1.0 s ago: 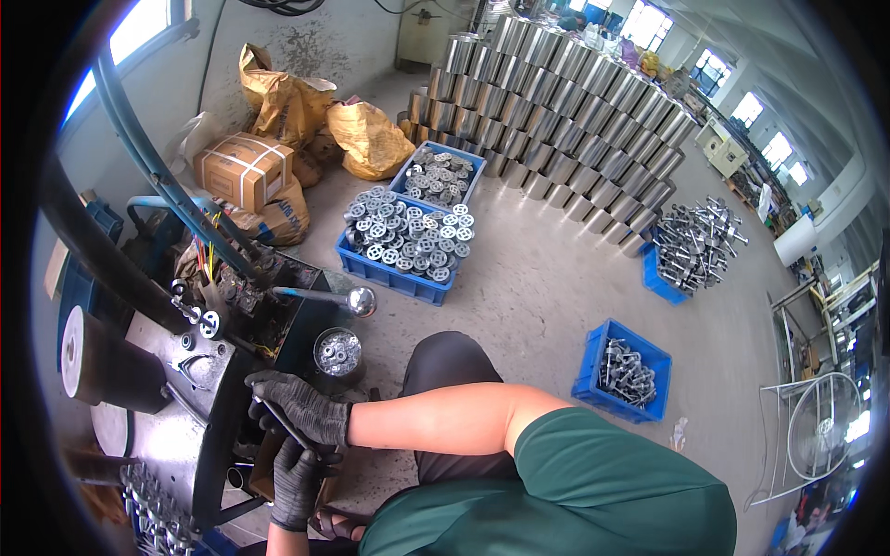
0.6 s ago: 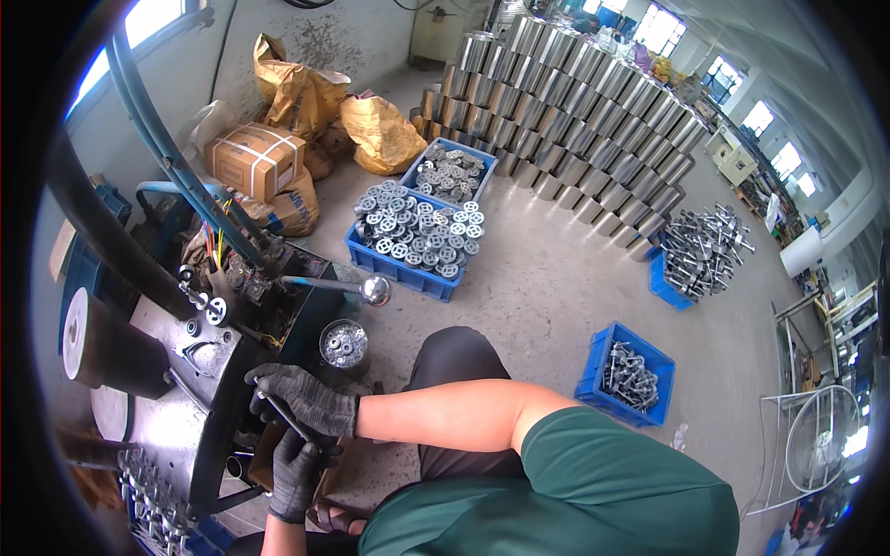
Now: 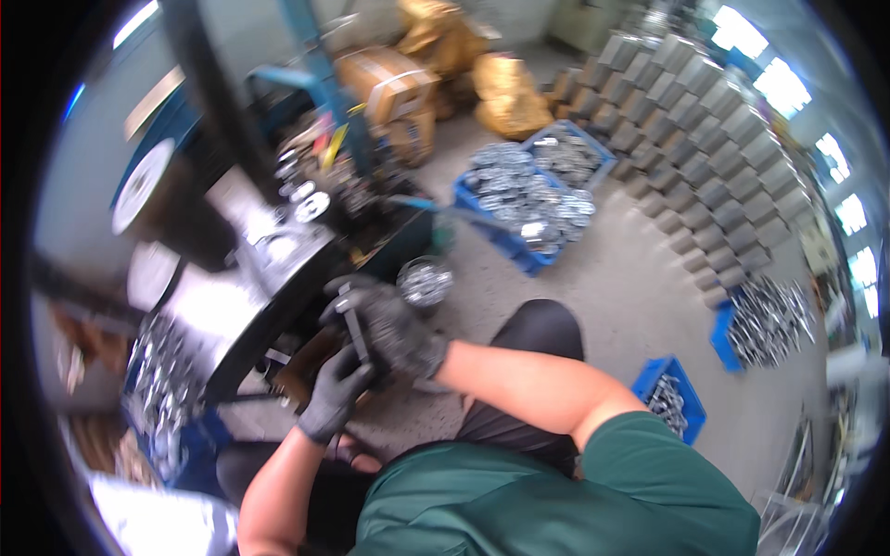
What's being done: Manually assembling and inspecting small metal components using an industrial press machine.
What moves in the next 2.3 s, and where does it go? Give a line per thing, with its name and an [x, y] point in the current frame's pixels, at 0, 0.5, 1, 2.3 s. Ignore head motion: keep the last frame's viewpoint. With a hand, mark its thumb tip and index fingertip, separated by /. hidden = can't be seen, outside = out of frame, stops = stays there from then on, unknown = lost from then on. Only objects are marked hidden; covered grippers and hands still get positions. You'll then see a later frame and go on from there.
slim steel shaft: [353, 328] [359, 305] hidden hidden
left hand: [373, 368]/[379, 351] [366, 354]/[376, 341] [230, 284]/[227, 281] [221, 307]/[213, 303]
right hand: [348, 295]/[332, 289] [358, 301]/[346, 298] [545, 249]/[544, 235] [545, 222]/[552, 215]

